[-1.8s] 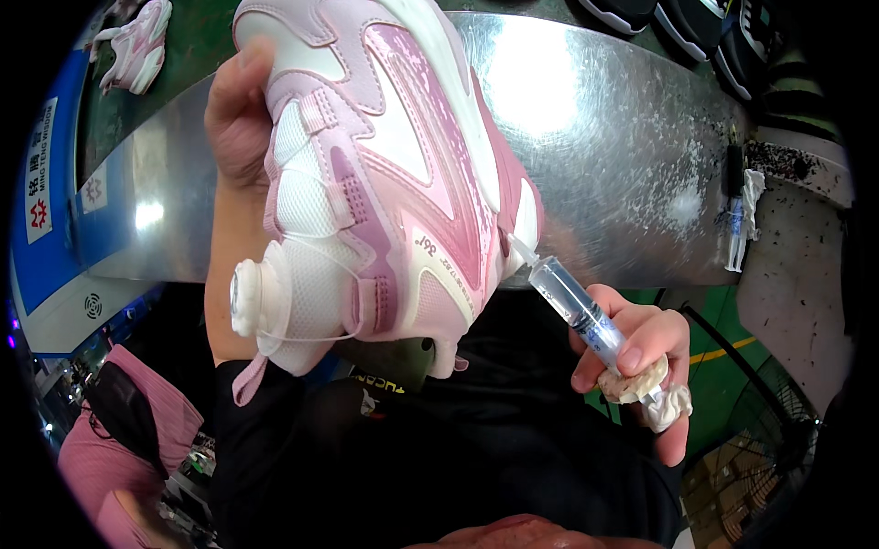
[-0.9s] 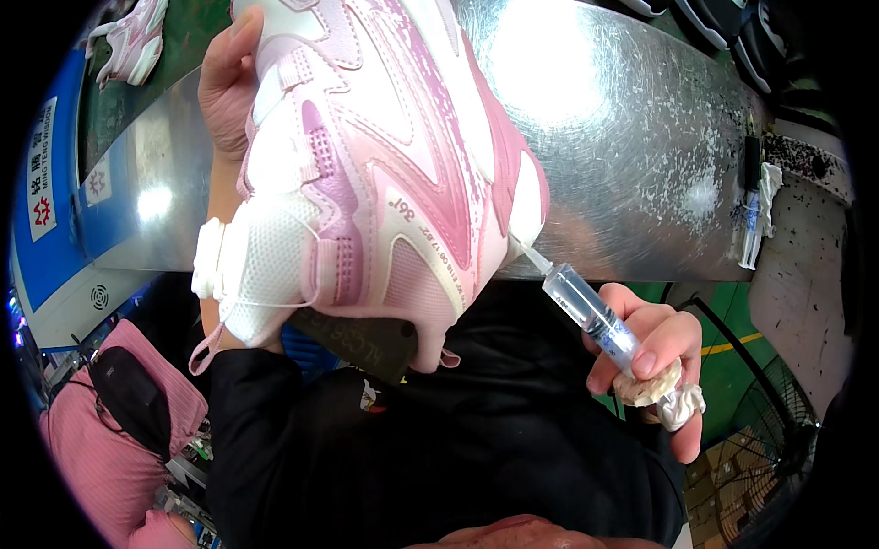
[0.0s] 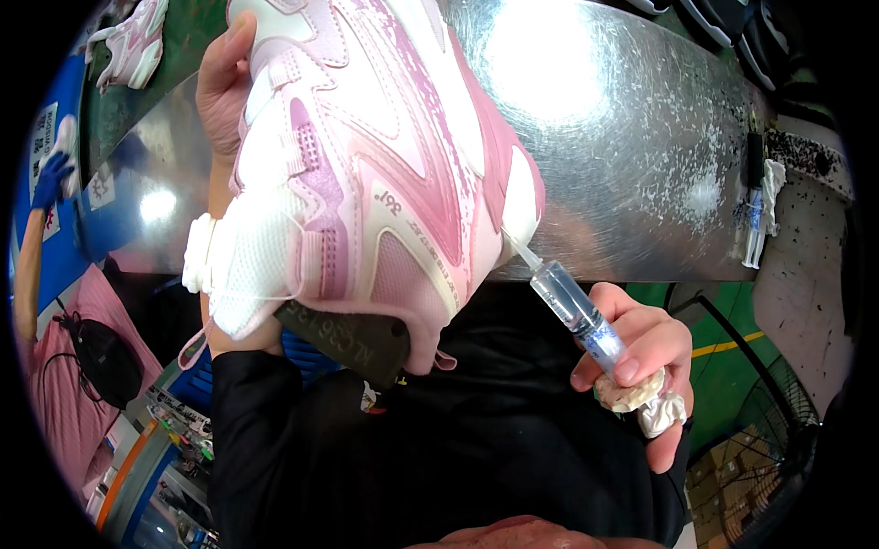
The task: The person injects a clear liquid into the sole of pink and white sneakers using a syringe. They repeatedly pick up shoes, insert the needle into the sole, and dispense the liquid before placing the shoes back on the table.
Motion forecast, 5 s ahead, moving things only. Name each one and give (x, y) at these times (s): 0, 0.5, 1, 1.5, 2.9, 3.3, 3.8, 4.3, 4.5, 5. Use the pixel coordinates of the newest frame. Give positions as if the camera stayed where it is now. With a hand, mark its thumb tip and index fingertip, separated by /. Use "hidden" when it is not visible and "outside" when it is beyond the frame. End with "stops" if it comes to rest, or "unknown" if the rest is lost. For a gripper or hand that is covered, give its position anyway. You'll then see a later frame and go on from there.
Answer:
syringe with clear liquid: (582, 320) (572, 329) (538, 289) (515, 284) (603, 447) (622, 446) (637, 443) (639, 435) (640, 437) (606, 405)
pink and white sneaker: (368, 178) (406, 200) (359, 187) (353, 228) (400, 258) (442, 255) (448, 249) (447, 247) (444, 243) (418, 228)
left hand: (211, 27)/outside (245, 46)/(338, 24) (266, 253)/(238, 159) (308, 343)/(314, 266) (481, 361)/(530, 309) (536, 332)/(583, 294) (554, 323)/(598, 278) (555, 322)/(596, 279) (549, 322)/(593, 290) (557, 295)/(623, 262)
right hand: (662, 476)/(612, 378) (624, 476)/(596, 387) (576, 443)/(555, 340) (535, 438)/(524, 334) outside/(591, 520) outside/(591, 508) outside/(598, 509) outside/(603, 496) outside/(600, 498) (521, 477)/(555, 450)

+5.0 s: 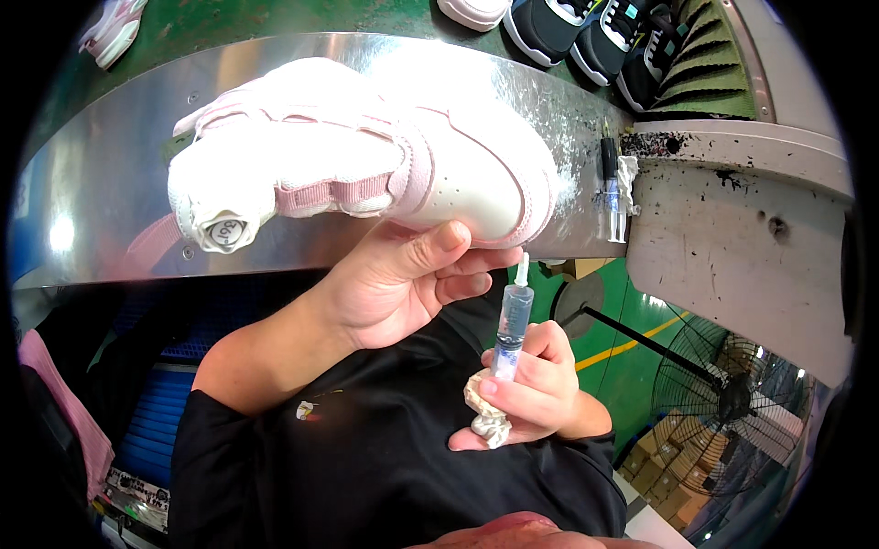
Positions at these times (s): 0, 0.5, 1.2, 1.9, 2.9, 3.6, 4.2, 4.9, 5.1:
syringe with clear liquid: (511, 336) (533, 358) (526, 290) (539, 274) (539, 166) (538, 172) (537, 174) (560, 242) (571, 233)
pink and white sneaker: (364, 158) (367, 168) (348, 210) (347, 209) outside outside stops
pink and white sneaker: (115, 30) (115, 30) (115, 30) (115, 30) (115, 30) (130, 8) (202, 102) (250, 114) (323, 118)
left hand: (450, 224)/(494, 209) (454, 239)/(495, 221) (409, 295)/(447, 251) (410, 292)/(443, 244) outside unknown
right hand: (456, 431)/(480, 382) (465, 449)/(499, 408) (464, 414)/(492, 344) (606, 394)/(550, 261) (475, 243)/(524, 186) (473, 244)/(523, 184) (475, 248)/(524, 189) (531, 334)/(554, 254) (614, 377)/(577, 233)

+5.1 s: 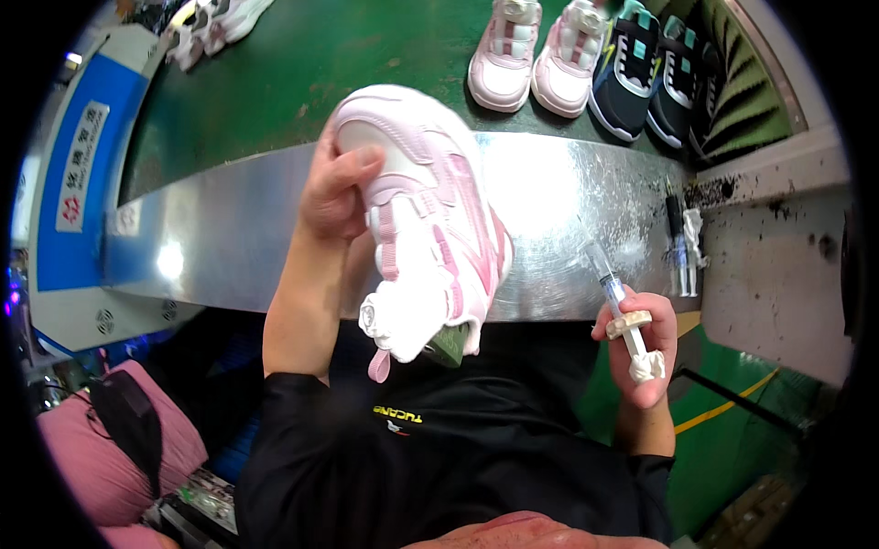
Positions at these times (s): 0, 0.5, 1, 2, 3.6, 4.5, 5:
syringe with clear liquid: (614, 292) (567, 246) (503, 229) (523, 230) (544, 314) (547, 327) (542, 324)
pink and white sneaker: (423, 220) (408, 243) (403, 250) (400, 243) (414, 239) stops
left hand: (370, 148)/(397, 111) (389, 234)/(395, 134) (391, 259)/(409, 148) (377, 231)/(393, 131) (335, 155)/(385, 133) (343, 140)/(388, 121) (341, 143)/(395, 128)
right hand: (647, 414)/(623, 292) (756, 351)/(616, 264) (739, 338)/(543, 230) (707, 370)/(562, 250) (647, 409)/(567, 333) (653, 407)/(571, 344) (640, 413)/(566, 345)

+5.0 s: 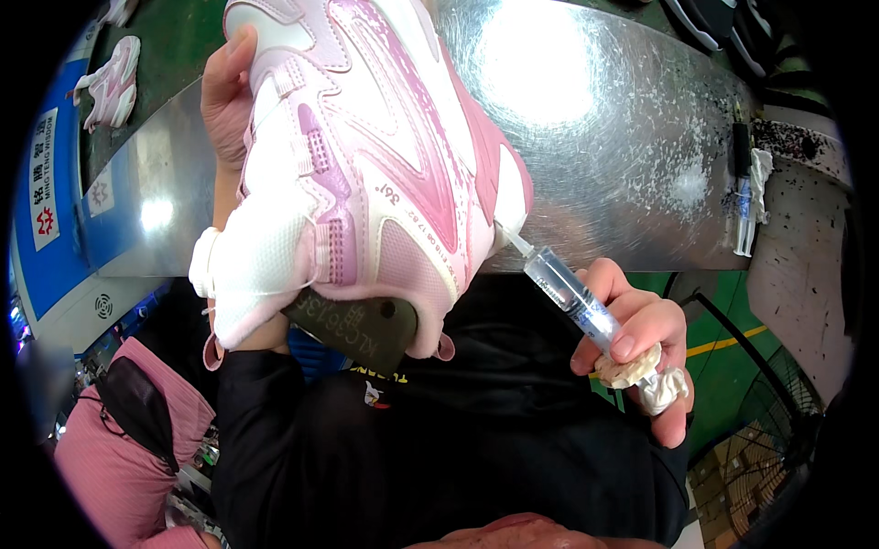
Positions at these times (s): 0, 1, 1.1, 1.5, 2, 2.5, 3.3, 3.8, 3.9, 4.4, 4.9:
syringe with clear liquid: (577, 302) (523, 256) (514, 251) (502, 258) (497, 278) (492, 305) (548, 410) (595, 437) (602, 435) (616, 423) (625, 410)
pink and white sneaker: (368, 172) (325, 184) (309, 193) (329, 220) (353, 229) (356, 227) (363, 243) (402, 240) (410, 231) (438, 223) (443, 205)
left hand: (221, 50)/outside (244, 226)/(217, 172) (231, 241)/(218, 194) (278, 321)/(287, 263) (341, 350)/(351, 272) (375, 365)/(398, 278) (403, 362)/(445, 285) (466, 348)/(524, 307) (486, 337)/(538, 305) (527, 309)/(571, 284) (540, 294)/(581, 268)
right hand: (679, 454)/(611, 354) (575, 425)/(539, 302) (561, 422)/(530, 297) (548, 431)/(513, 304) (534, 450)/(508, 330) (540, 481)/(502, 367) outside/(560, 472) outside/(581, 508) outside/(581, 504) outside/(584, 482) (542, 517)/(582, 461)

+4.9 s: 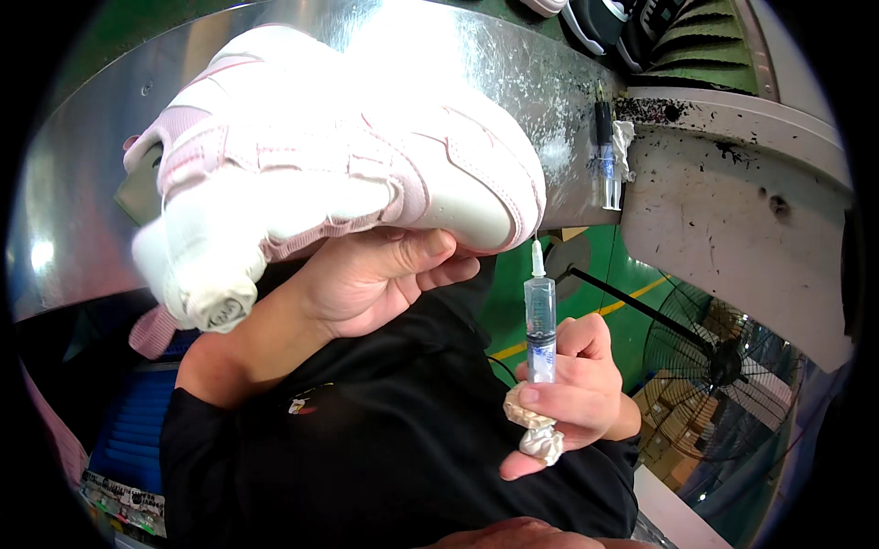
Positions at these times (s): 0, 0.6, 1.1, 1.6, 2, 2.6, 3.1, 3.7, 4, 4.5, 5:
syringe with clear liquid: (541, 336) (504, 321) (593, 300) (552, 125) (529, 128) (548, 135) (551, 136) (548, 160) (571, 189) (579, 202) (554, 138)
pink and white sneaker: (343, 165) (342, 129) (322, 141) (249, 70) outside stops
pink and white sneaker: hidden hidden hidden hidden hidden hidden hidden (201, 89) (212, 96) (277, 121) (260, 160)
left hand: (438, 238)/(470, 214) (452, 208)/(491, 191) (420, 240)/(453, 206) (185, 201)/(210, 141) outside unknown
right hand: (502, 465)/(519, 391) (450, 411)/(474, 364) (496, 398)/(562, 332) (483, 204)/(533, 148) (476, 198)/(519, 145) (478, 204)/(530, 150) (477, 204)/(529, 147) (496, 237)/(533, 178) (556, 263)/(564, 193) (633, 377)/(586, 222) (778, 364)/(707, 194)

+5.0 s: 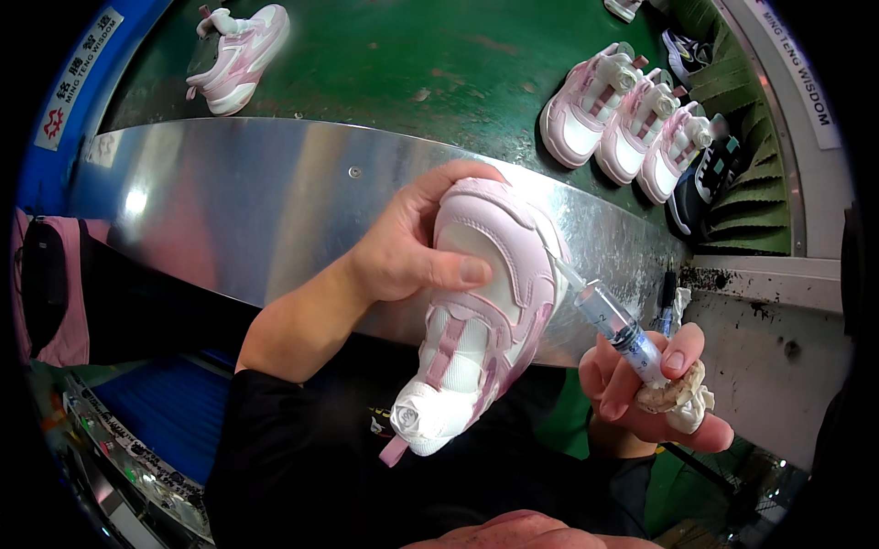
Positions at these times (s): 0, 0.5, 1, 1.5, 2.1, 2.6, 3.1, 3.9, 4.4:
syringe with clear liquid: (624, 334) (603, 323) (603, 320) (594, 334) (572, 353) (553, 389) (545, 402) stops
pink and white sneaker: (488, 305) (486, 309) (480, 305) (481, 294) (489, 284) (488, 297) hidden hidden hidden
left hand: (479, 278)/(504, 179) (482, 301)/(510, 190) (472, 279)/(496, 179) (460, 258)/(480, 158) (442, 210)/(470, 158) (429, 173)/(468, 162) unknown
right hand: (724, 445)/(673, 363) (704, 449)/(656, 345) (703, 455)/(646, 356) (681, 460)/(632, 370) (638, 469)/(594, 384) (618, 486)/(575, 418) (597, 498)/(563, 430) (608, 491)/(565, 429) (602, 491)/(564, 429)

